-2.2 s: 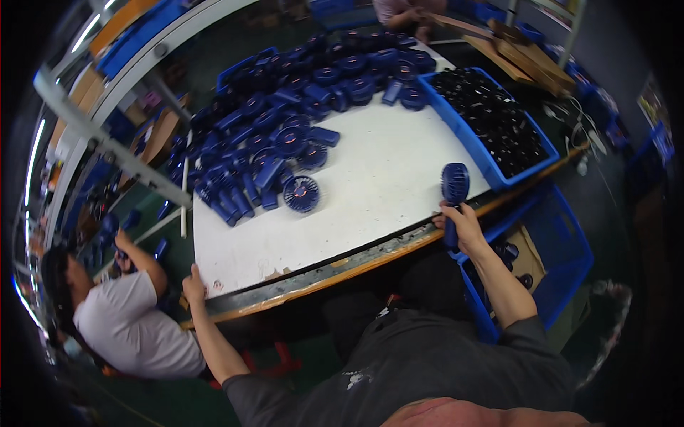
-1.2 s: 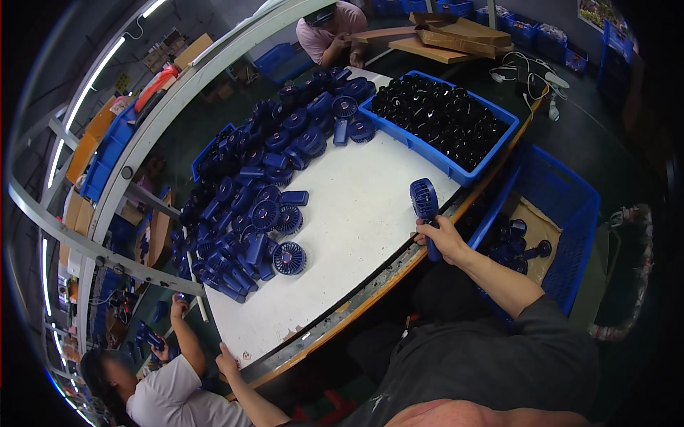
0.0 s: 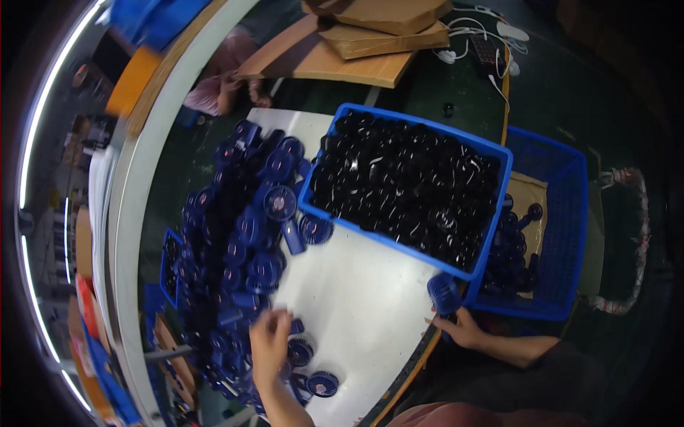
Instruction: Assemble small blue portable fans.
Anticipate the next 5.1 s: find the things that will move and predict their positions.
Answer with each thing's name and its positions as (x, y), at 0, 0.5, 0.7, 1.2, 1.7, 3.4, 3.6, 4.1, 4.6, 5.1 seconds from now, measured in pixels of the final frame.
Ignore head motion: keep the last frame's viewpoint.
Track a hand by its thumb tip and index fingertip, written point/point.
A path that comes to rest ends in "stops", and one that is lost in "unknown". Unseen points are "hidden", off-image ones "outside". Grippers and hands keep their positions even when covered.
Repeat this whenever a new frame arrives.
blue portable fan: (446, 297) (433, 323) (434, 326) (437, 331) (439, 335) (443, 335) (443, 337) (445, 351) hidden hidden
left hand: (286, 317)/(285, 314) (262, 129)/(260, 130) (263, 125)/(261, 125) (269, 125)/(265, 126) (287, 123)/(283, 121) (316, 129)/(316, 122) (319, 126)/(323, 114) (317, 122)/(324, 115) (272, 110)/(263, 109) (294, 104)/(291, 102)
right hand: (436, 323)/(434, 311) (430, 339)/(436, 313) (431, 340)/(434, 314) (432, 343)/(434, 314) (433, 344)/(435, 319) (434, 338)/(434, 318) (436, 340)/(432, 324) (436, 358)/(436, 337) (434, 339)/(435, 319) (433, 337)/(434, 318)

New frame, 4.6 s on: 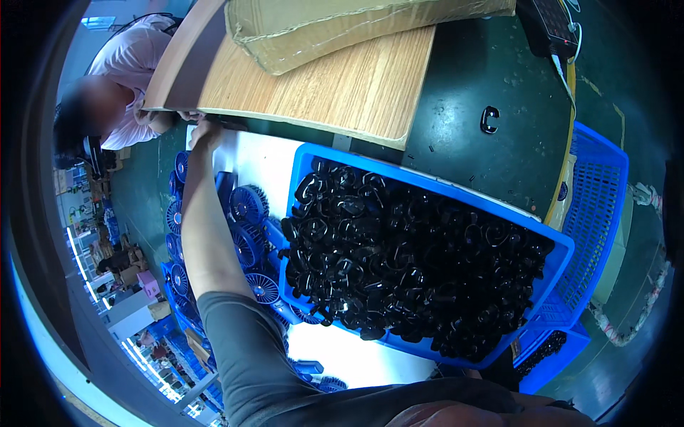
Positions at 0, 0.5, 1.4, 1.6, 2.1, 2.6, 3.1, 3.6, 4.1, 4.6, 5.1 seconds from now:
blue portable fan: hidden hidden (445, 377) (426, 354) (362, 350) (373, 359) stops
small screwdriver: hidden hidden (335, 403) (355, 407) (396, 410) (347, 422) (330, 410) (333, 415) (331, 416) (329, 409) (327, 409)
left hand: (222, 111)/(212, 108) (250, 93)/(246, 88) (343, 407)/(348, 404) (362, 409)/(365, 406) (403, 410)/(401, 408) (355, 421)/(350, 419) (335, 407)/(335, 405) (338, 412)/(338, 412) (338, 414)/(337, 414) (331, 407)/(331, 406) (332, 407)/(333, 406)
right hand: (439, 370)/(443, 350) (438, 369)/(442, 348) (435, 393)/(428, 385) (431, 364)/(431, 357) (381, 339)/(366, 333) (500, 303)/(501, 292) (542, 205)/(549, 182) (524, 184)/(534, 158) (517, 172)/(522, 143) (524, 157)/(520, 133) (524, 160)/(523, 134)

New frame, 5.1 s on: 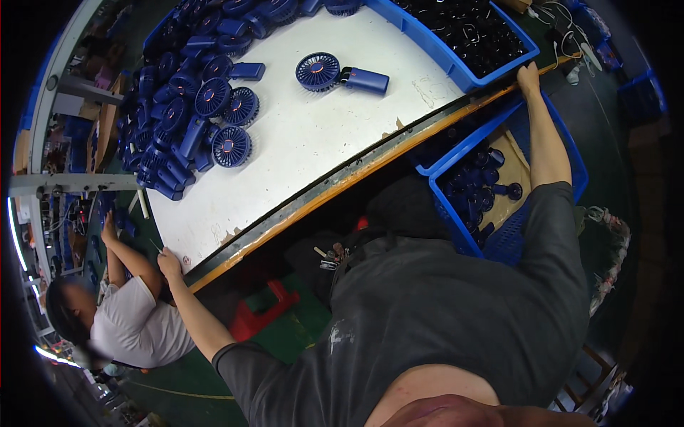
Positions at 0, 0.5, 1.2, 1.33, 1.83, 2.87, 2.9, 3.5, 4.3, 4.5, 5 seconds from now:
white work board: (286, 88) (284, 88) (288, 83) (283, 82) (291, 85) (283, 78) (272, 83) (284, 81) stops
small screwdriver: (157, 247) (158, 251) (166, 247) (161, 253) (155, 250) hidden hidden (192, 223) (67, 186) hidden hidden
left hand: (164, 246)/(165, 253) (161, 250)/(162, 255) (171, 245)/(173, 251) (167, 253)/(169, 258) (170, 245)/(173, 248) (171, 254)/(170, 249) (170, 256)/(168, 252) (203, 236)/(198, 222) (76, 180)/(73, 191) (97, 186)/(97, 191) (163, 178)/(165, 192)
right hand: (516, 60)/(519, 57) (512, 62)/(517, 58) (527, 63)/(527, 57) (517, 59)/(518, 54) (527, 50)/(525, 48) (544, 77)/(546, 77) (531, 72)/(534, 70) (484, 114)/(485, 103) (395, 203)/(390, 198) (381, 205)/(375, 200) (363, 228)/(355, 223)

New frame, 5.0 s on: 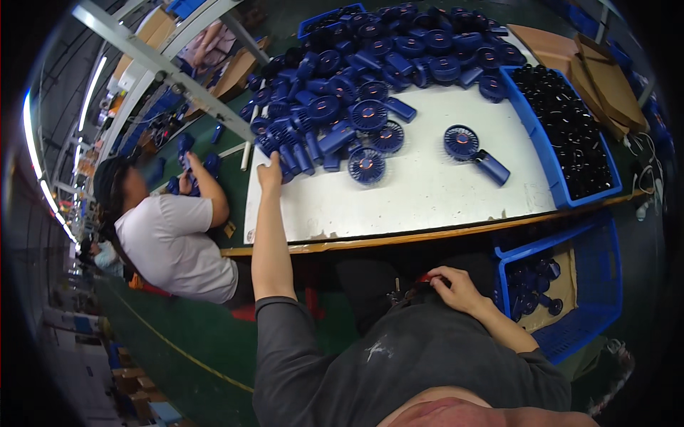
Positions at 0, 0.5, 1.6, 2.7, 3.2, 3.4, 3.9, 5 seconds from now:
blue portable fan: (474, 153) (474, 152) (436, 215) (532, 305) hidden hidden hidden hidden
blue portable fan: (355, 125) (355, 125) (355, 125) (355, 125) (358, 120) (382, 162) (432, 212) (426, 208)
left hand: (281, 151)/(273, 163) (312, 183)/(311, 174) (433, 228)/(439, 223) (353, 187)/(333, 168) (360, 139)/(343, 114) (410, 182)/(397, 169) (418, 203)/(452, 206) (455, 231)/(453, 219)
right hand: (438, 280)/(434, 273) (487, 172)/(492, 149) (438, 240)/(438, 227) (533, 309)/(536, 313) (467, 253)/(467, 240) (434, 249)/(436, 225) (427, 255)/(440, 239) (542, 142)/(541, 126)

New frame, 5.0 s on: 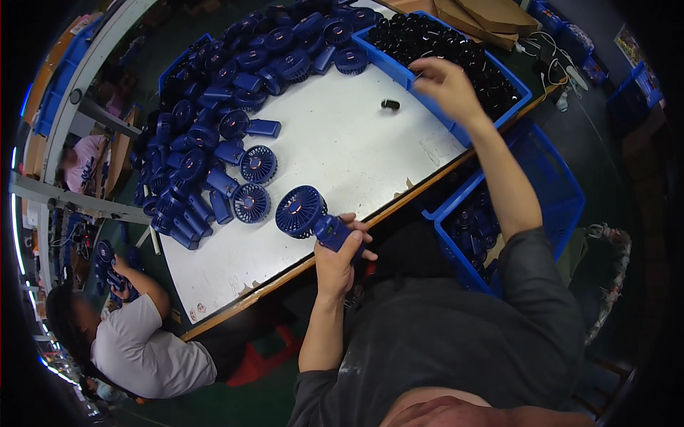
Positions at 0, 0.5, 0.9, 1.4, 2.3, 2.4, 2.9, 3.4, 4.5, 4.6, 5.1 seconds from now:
blue portable fan: (318, 222) (320, 225) (327, 224) (475, 195) hidden hidden hidden hidden hidden hidden hidden
blue portable fan: (238, 193) (238, 193) (238, 193) (238, 193) (335, 245) (329, 246) (267, 249) (277, 253) (366, 220) (392, 221) (482, 231)
blue portable fan: (246, 160) (246, 160) (246, 160) (246, 160) (246, 160) (246, 160) (246, 160) (246, 160) (246, 160) (246, 160) (274, 179)
black plastic clip: (415, 77) (352, 226) (333, 232) hidden hidden hidden hidden hidden hidden hidden hidden
black plastic clip: (390, 105) (390, 105) (390, 105) (390, 105) (390, 105) (390, 105) (387, 106) (334, 239) hidden hidden hidden
left hand: (358, 232)/(352, 218) (353, 234)/(351, 222) (313, 224)/(348, 208) (309, 199)/(255, 179) (320, 234)/(301, 212) (313, 230)/(314, 212) (311, 265)/(299, 242) (327, 245)/(314, 237) (383, 243)/(338, 202) (372, 227)/(327, 176) (271, 192)/(264, 167)
right hand: (419, 91)/(412, 75) (362, 228)/(350, 216) (347, 245)/(325, 220) (453, 220)/(456, 199) (371, 266)/(360, 241) (363, 281)/(356, 258) (392, 100)/(382, 95) (337, 249)/(324, 235) (359, 267)/(349, 229) (398, 257)/(392, 224) (485, 236)/(491, 229)

